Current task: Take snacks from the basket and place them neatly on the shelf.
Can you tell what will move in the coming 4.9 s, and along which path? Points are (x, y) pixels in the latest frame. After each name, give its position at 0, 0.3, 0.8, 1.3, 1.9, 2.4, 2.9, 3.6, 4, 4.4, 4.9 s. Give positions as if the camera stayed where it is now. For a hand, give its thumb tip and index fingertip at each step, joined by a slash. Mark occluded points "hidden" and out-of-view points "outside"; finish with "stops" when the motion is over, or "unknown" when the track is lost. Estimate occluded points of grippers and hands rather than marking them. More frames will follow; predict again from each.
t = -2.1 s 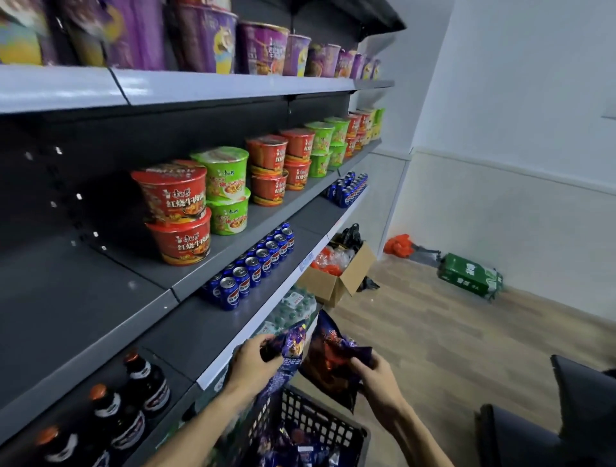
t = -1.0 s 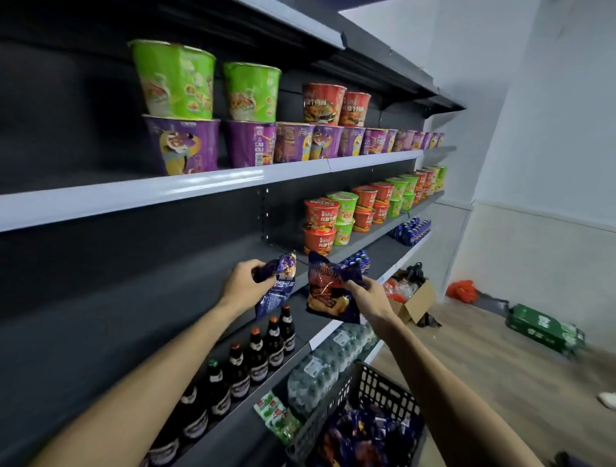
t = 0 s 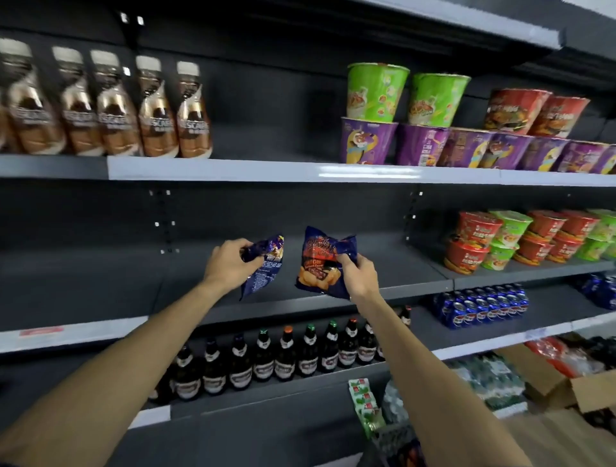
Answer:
dark blue snack bag: (324, 263) (235, 260) (20, 269) outside outside outside outside outside outside stops
dark blue snack bag: (265, 264) (166, 270) outside outside outside outside outside outside outside outside outside
left hand: (262, 258)/(257, 251) (161, 265)/(158, 257) outside outside outside outside outside outside outside outside outside
right hand: (340, 255)/(335, 264) (251, 250)/(249, 259) (43, 252)/(50, 260) outside outside outside outside outside/(4, 253) outside/(2, 251) outside outside

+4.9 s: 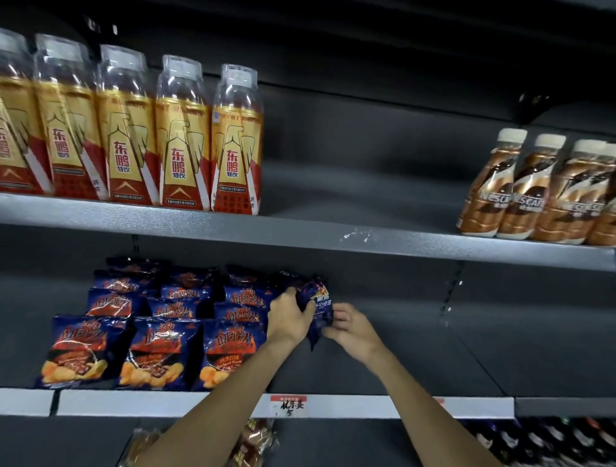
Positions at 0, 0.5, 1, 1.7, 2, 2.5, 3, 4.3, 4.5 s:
dark blue snack bag: (317, 308) (339, 304) (330, 308) (320, 310) (318, 309) (321, 311) (314, 309) (328, 329) hidden
left hand: (312, 299)/(301, 305) (328, 312)/(323, 289) (315, 313)/(299, 291) (298, 323)/(286, 296) (299, 321)/(283, 293) (303, 320)/(300, 298) (306, 326)/(308, 307) (515, 404)/(520, 374) outside
right hand: (323, 334)/(327, 313) (342, 314)/(349, 308) (336, 316)/(339, 304) (325, 310)/(332, 316) (323, 311)/(332, 317) (324, 312)/(329, 318) (321, 317)/(320, 326) (577, 422)/(593, 425) outside

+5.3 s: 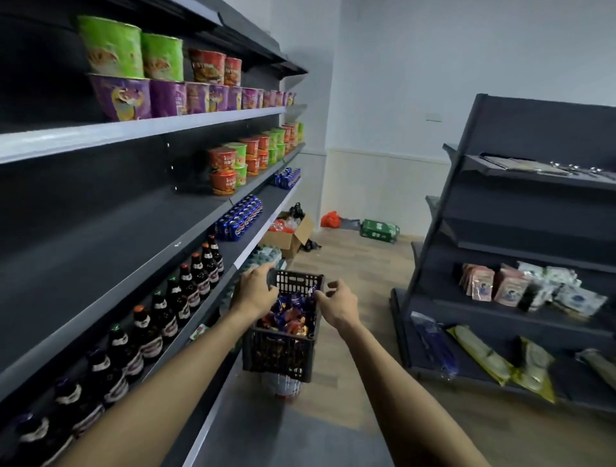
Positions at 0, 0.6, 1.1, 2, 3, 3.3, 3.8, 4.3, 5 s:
dark blue snack bag: hidden (296, 329) (296, 329) (296, 329) (292, 324) (292, 327) (284, 315) (279, 311) (285, 289)
dark blue snack bag: hidden hidden hidden (293, 314) (293, 314) (293, 314) (297, 315) (296, 321) (300, 291)
left hand: (271, 286)/(272, 264) (275, 243)/(276, 230) (285, 259)/(287, 250) (285, 291)/(284, 286) (288, 326)/(283, 322) (289, 329)/(285, 326) (274, 313)/(277, 309) (268, 308)/(271, 305) (275, 287)/(278, 284)
right hand: (317, 289)/(327, 287) (308, 248)/(317, 248) (310, 261)/(315, 262) (301, 290)/(306, 292) (295, 320)/(298, 317) (296, 325)/(301, 323) (291, 308)/(297, 312) (296, 310)/(300, 311) (301, 282)/(306, 283)

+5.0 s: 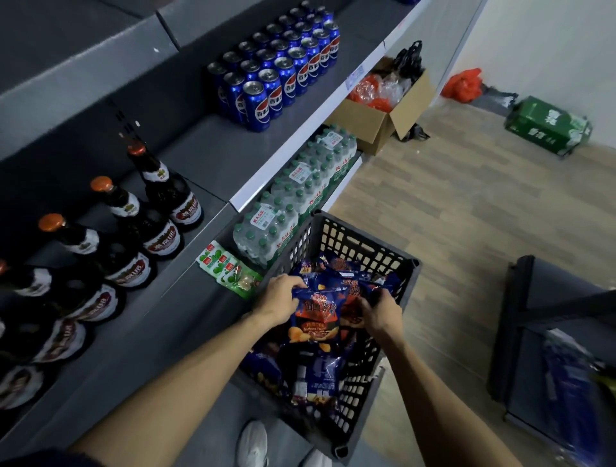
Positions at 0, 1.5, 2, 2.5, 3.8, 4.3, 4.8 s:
dark blue snack bag: (316, 314) outside hidden hidden hidden hidden hidden
dark blue snack bag: (354, 298) (78, 37) hidden hidden hidden hidden hidden
right hand: (361, 296)/(371, 297) outside unknown

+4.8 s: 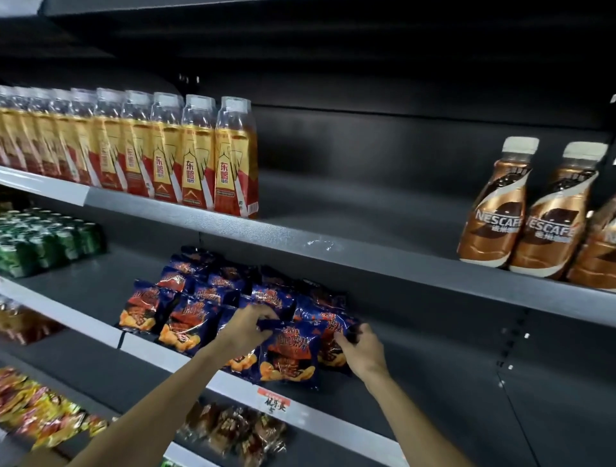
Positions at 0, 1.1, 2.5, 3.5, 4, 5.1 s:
dark blue snack bag: (290, 352) (281, 352) (308, 346) (298, 355) (301, 326) (301, 326)
dark blue snack bag: (330, 337) (329, 346) (367, 369) (355, 346) (297, 344) (295, 354)
left hand: (270, 331)/(278, 327) (262, 327)/(270, 321) (308, 317)/(310, 304) (310, 330)/(314, 298) (279, 340)/(282, 307) (278, 351)/(277, 319)
right hand: (333, 332)/(352, 331) (336, 340)/(347, 346) (385, 372)/(394, 383) (376, 343)/(387, 352) (313, 339)/(322, 351) (309, 358)/(310, 368)

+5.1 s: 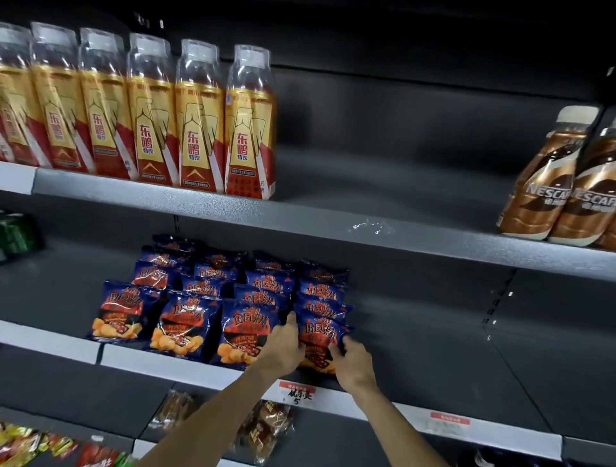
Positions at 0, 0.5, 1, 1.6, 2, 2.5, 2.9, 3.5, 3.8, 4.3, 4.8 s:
dark blue snack bag: (320, 342) (322, 349) (318, 355) (311, 343) hidden hidden hidden hidden hidden hidden hidden
left hand: (298, 341)/(290, 307) (298, 346)/(292, 316) (293, 338)/(289, 324) (350, 354)/(351, 331) (556, 430)/(557, 406) outside outside outside outside outside outside
right hand: (331, 343)/(333, 353) (337, 346)/(342, 348) (347, 344)/(373, 342) (407, 366)/(420, 364) outside unknown

